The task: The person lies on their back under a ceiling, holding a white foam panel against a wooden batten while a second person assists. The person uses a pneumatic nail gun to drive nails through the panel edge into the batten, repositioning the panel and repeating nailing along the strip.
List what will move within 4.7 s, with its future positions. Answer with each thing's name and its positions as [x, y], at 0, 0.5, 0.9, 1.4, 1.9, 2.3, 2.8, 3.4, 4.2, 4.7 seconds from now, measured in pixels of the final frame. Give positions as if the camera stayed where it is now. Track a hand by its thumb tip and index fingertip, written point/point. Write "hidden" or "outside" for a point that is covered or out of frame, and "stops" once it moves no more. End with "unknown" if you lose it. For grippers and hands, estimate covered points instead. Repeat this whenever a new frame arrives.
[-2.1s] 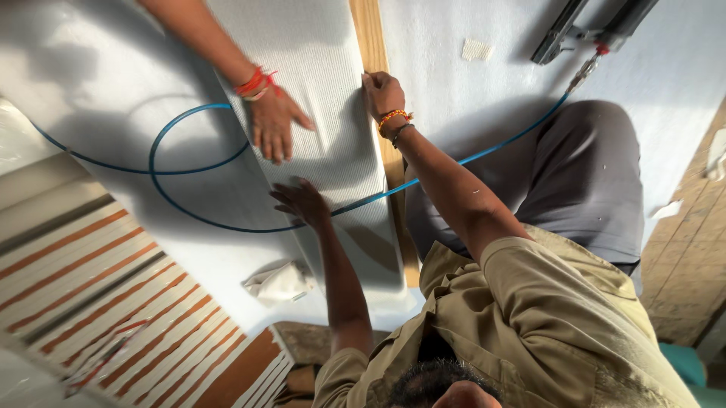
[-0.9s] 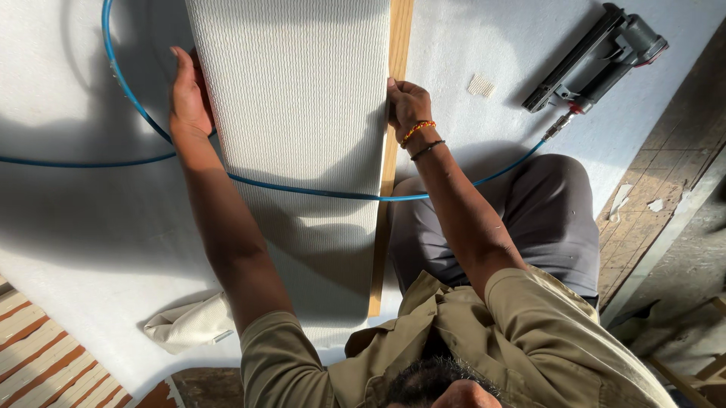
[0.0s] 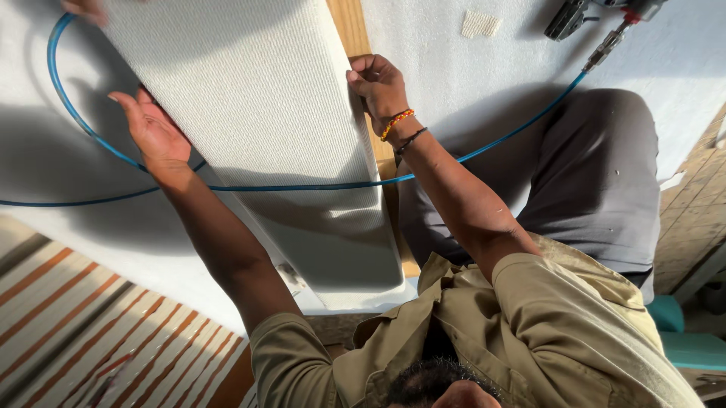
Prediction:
pneumatic nail gun with blue hose: [613, 9] [613, 9] [613, 9] [613, 9] [613, 9] [613, 9] [613, 9] [613, 9] [613, 9] [580, 14]
white fabric-covered foam panel: [272, 125] [226, 95] [211, 89] [249, 52] [271, 51] [268, 48] [262, 50] [264, 50] [266, 60] [264, 82]
left hand: [108, 102]/[157, 66] [59, 97]/[92, 77] [69, 98]/[64, 85] [290, 65]/[251, 28] [323, 51]/[300, 4] [317, 57]/[293, 5] [313, 63]/[287, 10] [320, 69]/[284, 16] [318, 63]/[291, 6] [312, 62]/[285, 9]
right hand: [349, 74]/[353, 69] [332, 92]/[344, 90] [335, 89]/[330, 75] [343, 94]/[332, 67] [326, 88]/[323, 66] [327, 90]/[334, 73] [332, 97]/[345, 91] [337, 92]/[345, 87] [340, 97]/[339, 92] unknown

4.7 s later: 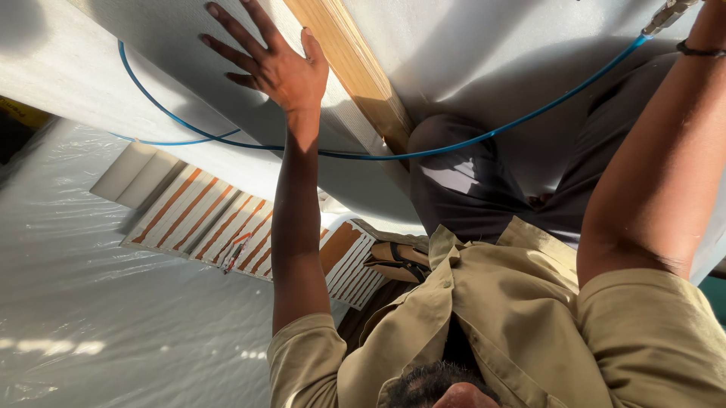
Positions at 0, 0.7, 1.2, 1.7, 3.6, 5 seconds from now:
pneumatic nail gun with blue hose: outside [464, 30] [345, 36] [328, 29] outside outside
white fabric-covered foam panel: [250, 74] [255, 76] [207, 20] [216, 27] [273, 83] [349, 118]
left hand: [306, 26]/[244, 1] [311, 25]/outside [328, 35]/[260, 3] [332, 49]/[267, 19] [323, 13]/outside [309, 114]/[290, 113]

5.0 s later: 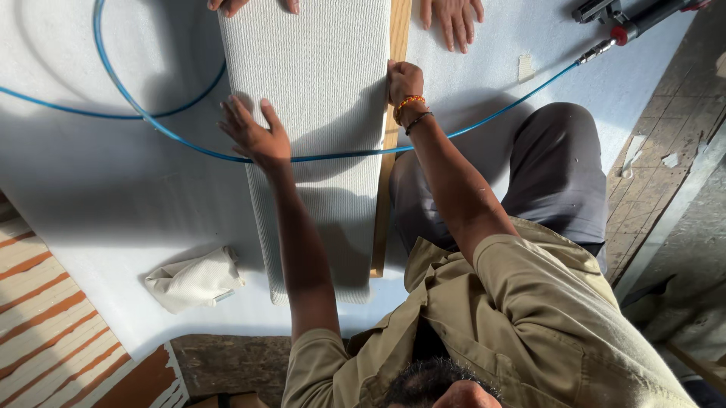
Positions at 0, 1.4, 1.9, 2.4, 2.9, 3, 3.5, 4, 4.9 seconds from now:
white fabric-covered foam panel: [312, 125] [295, 83] [300, 77] [299, 73] [289, 55] [296, 50] [314, 54] [312, 40] [324, 45]
left hand: [266, 107]/[233, 102] [181, 9]/[214, 14] outside [360, 37]/outside [352, 44]/outside [349, 48]/outside [344, 51]/outside [343, 55]/[349, 1] [357, 52]/outside
right hand: [388, 53]/[383, 70] [368, 67]/[369, 66] [375, 80]/[372, 62] [367, 84]/[365, 62] [347, 82]/[349, 64] [346, 78]/[348, 65] [420, 79]/[416, 71] [551, 75]/[548, 73] [358, 102]/[362, 99]

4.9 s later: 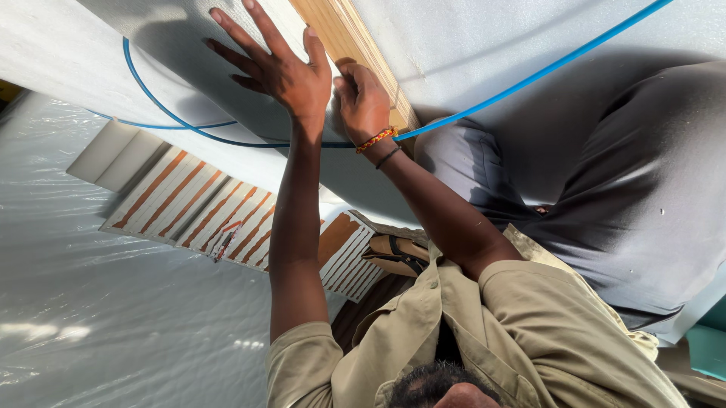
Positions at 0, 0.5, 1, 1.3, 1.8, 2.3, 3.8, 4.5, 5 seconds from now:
pneumatic nail gun with blue hose: hidden hidden hidden hidden hidden hidden outside [358, 42] [350, 42]
white fabric-covered foam panel: [255, 74] [253, 71] [253, 71] [253, 75] [253, 71] [255, 72] [249, 74] [216, 23] [224, 28]
left hand: [308, 28]/[250, 5] [312, 27]/[251, 7] [317, 29]/[256, 7] [317, 26]/outside [316, 33]/outside [312, 28]/outside [324, 28]/outside [338, 26]/[278, 6] [341, 37]/[288, 18]
right hand: [342, 80]/[347, 72] [345, 72]/[347, 63] [350, 82]/[331, 54] [342, 67]/[329, 44] [340, 68]/[329, 47] [345, 64]/[331, 44] outside [381, 50]/[367, 65] [377, 46]/[367, 67]

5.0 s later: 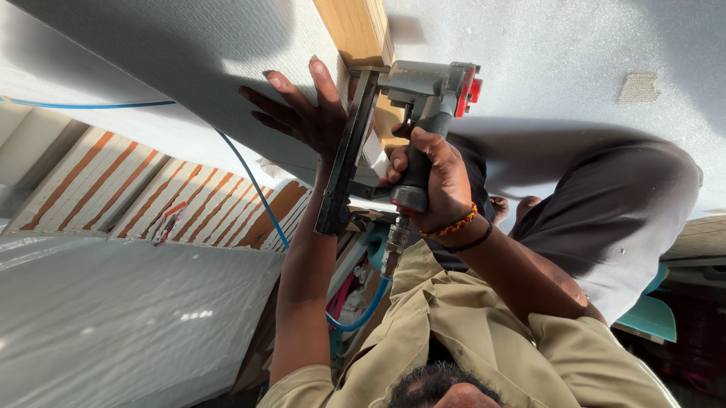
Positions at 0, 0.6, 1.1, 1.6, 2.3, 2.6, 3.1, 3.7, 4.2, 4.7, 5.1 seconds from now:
pneumatic nail gun with blue hose: [403, 130] [394, 115] [515, 130] outside outside outside outside hidden hidden hidden hidden
white fabric-covered foam panel: [233, 62] [227, 62] [234, 62] [278, 122] [308, 115] [298, 129] [310, 105] [318, 112] [317, 104] [299, 100] [289, 92]
left hand: [359, 78]/[312, 63] [362, 95]/[320, 65] [356, 77]/[316, 60] [347, 60]/[306, 51] [399, 125]/[362, 111] [396, 125]/[357, 115] [372, 107]/[356, 99] [376, 165]/[342, 155] [355, 164]/[357, 160] [319, 152]/[314, 144] [270, 132]/[259, 121]
right hand: [420, 126]/[395, 127] [413, 115]/[387, 113] [536, 160]/[510, 142] outside [535, 91]/[544, 91] [306, 110]/[281, 70] [399, 68]/[405, 57] [382, 57]/[390, 57] [376, 61]/[381, 59] [374, 68]/[382, 65] [372, 93]/[380, 91]

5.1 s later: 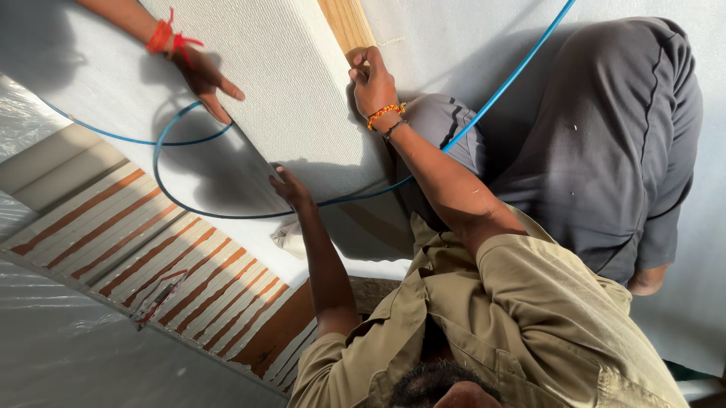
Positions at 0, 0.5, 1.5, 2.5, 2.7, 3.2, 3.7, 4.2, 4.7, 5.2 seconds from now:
white fabric-covered foam panel: [289, 102] [275, 97] [258, 87] [262, 94] [263, 95] [269, 84] [278, 71] [270, 81] [268, 77] [273, 76]
left hand: [276, 166]/[272, 168] [234, 164]/[245, 153] [161, 88]/[195, 79] [161, 92]/[192, 85] [157, 90]/[181, 84] [203, 76]/[164, 61] [325, 51]/[299, 15] [286, 54]/[257, 21] [282, 55]/[253, 25] [319, 46]/[284, 4]
right hand: [355, 70]/[360, 61] [352, 85]/[353, 75] [346, 97]/[348, 84] [347, 99]/[351, 90] [350, 96]/[351, 85] [353, 87]/[342, 68] [353, 91]/[341, 68] [339, 85]/[327, 66] [343, 80]/[334, 64] [344, 78]/[338, 57]

